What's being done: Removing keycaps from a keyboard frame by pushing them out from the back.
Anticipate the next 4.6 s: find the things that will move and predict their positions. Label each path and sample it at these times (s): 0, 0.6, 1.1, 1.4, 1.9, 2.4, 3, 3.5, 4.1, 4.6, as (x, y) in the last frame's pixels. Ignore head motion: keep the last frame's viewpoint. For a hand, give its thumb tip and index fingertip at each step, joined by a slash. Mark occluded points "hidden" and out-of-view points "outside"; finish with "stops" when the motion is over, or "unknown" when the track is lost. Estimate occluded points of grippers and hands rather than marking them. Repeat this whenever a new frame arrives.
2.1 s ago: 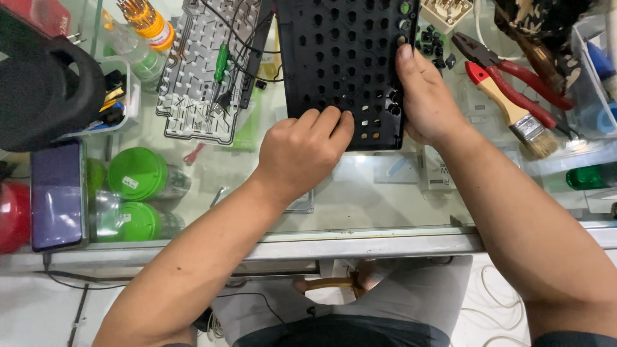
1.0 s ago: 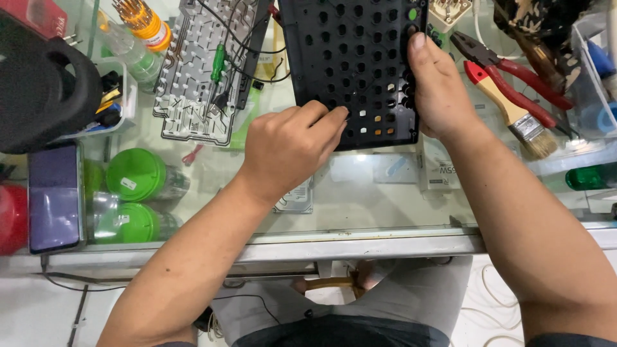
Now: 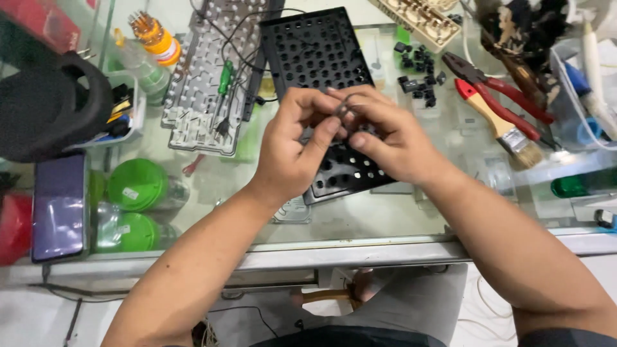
black keyboard frame: (330, 101) (330, 101) (330, 101) (330, 101) (330, 101) (330, 101) (331, 99) (360, 55) (356, 65) (346, 75)
black curved tweezers: (546, 138) (546, 138) (546, 138) (546, 138) (542, 156) hidden hidden hidden hidden hidden
red-handled pliers: (492, 90) (492, 90) (511, 107) (496, 118) (470, 83) (521, 121) (483, 96) stops
left hand: (332, 119)/(330, 107) (478, 54)/(466, 53) (486, 88)/(475, 102) (480, 110)/(472, 107) (522, 129)/(518, 143) (476, 13)/(446, 60) (292, 120)/(276, 114) (295, 52)/(286, 39) (338, 98)/(337, 91) (336, 104)/(340, 114)
right hand: (354, 131)/(338, 103) (403, 75)/(397, 90) (380, 89)/(386, 92) (357, 104)/(366, 99) (349, 117)/(350, 103) (455, 68)/(470, 43) (379, 98)/(375, 87) (419, 56)/(398, 30) (417, 59)/(393, 41) (407, 62)/(381, 51)

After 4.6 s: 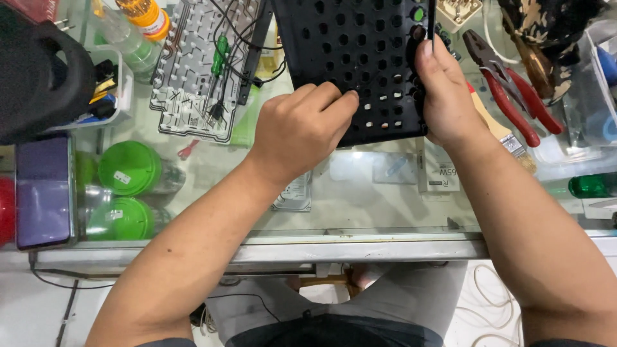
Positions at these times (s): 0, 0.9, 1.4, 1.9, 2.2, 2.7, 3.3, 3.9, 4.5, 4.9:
black keyboard frame: (355, 58) (358, 59) (357, 59) (358, 59) (356, 60) (355, 61) (367, 56) (365, 60) stops
left hand: (342, 92)/(346, 104) (351, 91)/(348, 95) (343, 92)/(353, 91) (324, 98)/(353, 96) (324, 97)/(354, 95) (327, 94)/(356, 96) (338, 92)/(348, 82) (345, 89)/(347, 88) stops
right hand: (425, 45)/(395, 30) (427, 45)/(401, 28) (426, 45)/(398, 31) (423, 49)/(398, 29) (421, 49)/(396, 31) (419, 51)/(394, 30) (430, 41)/(405, 20) stops

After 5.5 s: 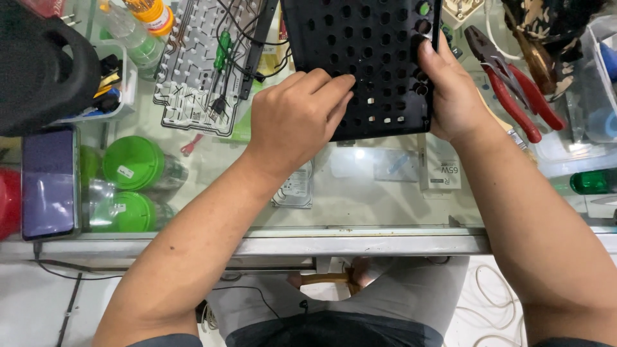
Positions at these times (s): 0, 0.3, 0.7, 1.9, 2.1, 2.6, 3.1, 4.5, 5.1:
left hand: (346, 86)/(348, 86) (343, 87)/(342, 94) (342, 87)/(340, 100) (341, 91)/(342, 97) (340, 91)/(341, 96) (342, 95)/(340, 92) (340, 93)/(342, 96) (347, 101)/(349, 99) (344, 97)/(348, 102)

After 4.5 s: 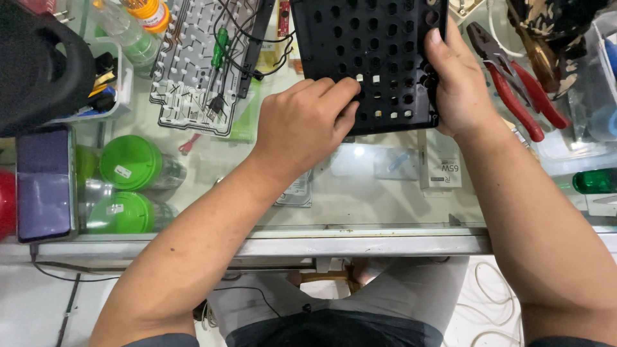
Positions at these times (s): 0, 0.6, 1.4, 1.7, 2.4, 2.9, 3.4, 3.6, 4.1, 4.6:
black keyboard frame: (372, 52) (368, 53) (375, 48) (376, 48) (377, 48) (376, 49) (379, 49) (397, 45) (297, 34) (218, 9)
black curved tweezers: hidden hidden hidden hidden hidden hidden (336, 93) (289, 60) hidden hidden
left hand: (348, 99)/(350, 98) (345, 95)/(349, 101) (352, 115)/(352, 114) (353, 112)/(353, 114) (353, 113)/(353, 116) (350, 116)/(356, 118) (345, 94)/(346, 88) (332, 57)/(297, 64) outside/(213, 10) outside
right hand: (434, 33)/(414, 2) (429, 36)/(410, 7) (443, 26)/outside (441, 27)/outside (442, 26)/outside (439, 28)/outside (444, 25)/(422, 1) (483, 13)/outside (397, 69)/(380, 34) (365, 76)/(376, 37)

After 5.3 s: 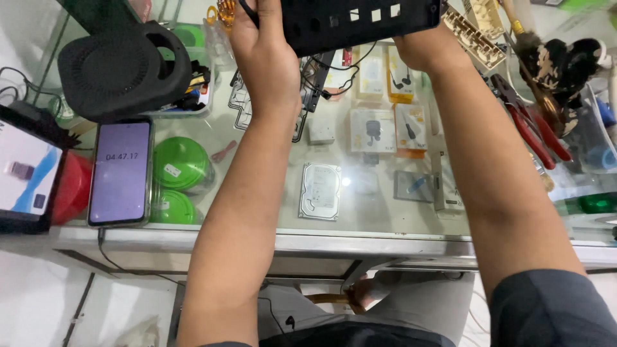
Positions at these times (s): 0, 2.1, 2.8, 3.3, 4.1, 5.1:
black keyboard frame: (352, 17) (358, 19) (363, 26) (364, 17) (462, 45) (450, 76)
black curved tweezers: (249, 12) (256, 8) (266, 13) (275, 10) (369, 50) hidden
beige wooden holder block: (470, 39) hidden (485, 25) hidden hidden hidden
left hand: outside outside/(286, 9) outside/(287, 11) outside/(296, 16) (388, 44)/(390, 53) (460, 123)/(467, 121)

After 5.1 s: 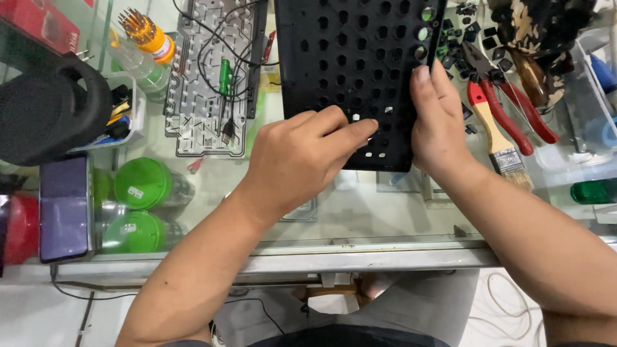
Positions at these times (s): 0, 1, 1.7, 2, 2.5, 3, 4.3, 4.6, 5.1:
black keyboard frame: (355, 72) (353, 78) (346, 82) (340, 86) (338, 84) (336, 87) (347, 83) (361, 77) (348, 85)
black curved tweezers: hidden (349, 126) hidden hidden hidden hidden (328, 123) (326, 120) (333, 127)
left hand: (364, 131)/(369, 128) (360, 126)/(358, 121) (355, 121)/(352, 122) (354, 121)/(351, 128) (354, 127)/(346, 131) (355, 136)/(345, 131) (336, 122)/(333, 118) (334, 120)/(330, 117) (341, 117)/(344, 112)
right hand: (421, 69)/(396, 49) (413, 74)/(390, 59) (405, 80)/(383, 73) (401, 84)/(380, 73) (400, 86)/(381, 75) (399, 86)/(378, 73) (405, 73)/(384, 73) (417, 59)/(393, 55) (407, 75)/(387, 62)

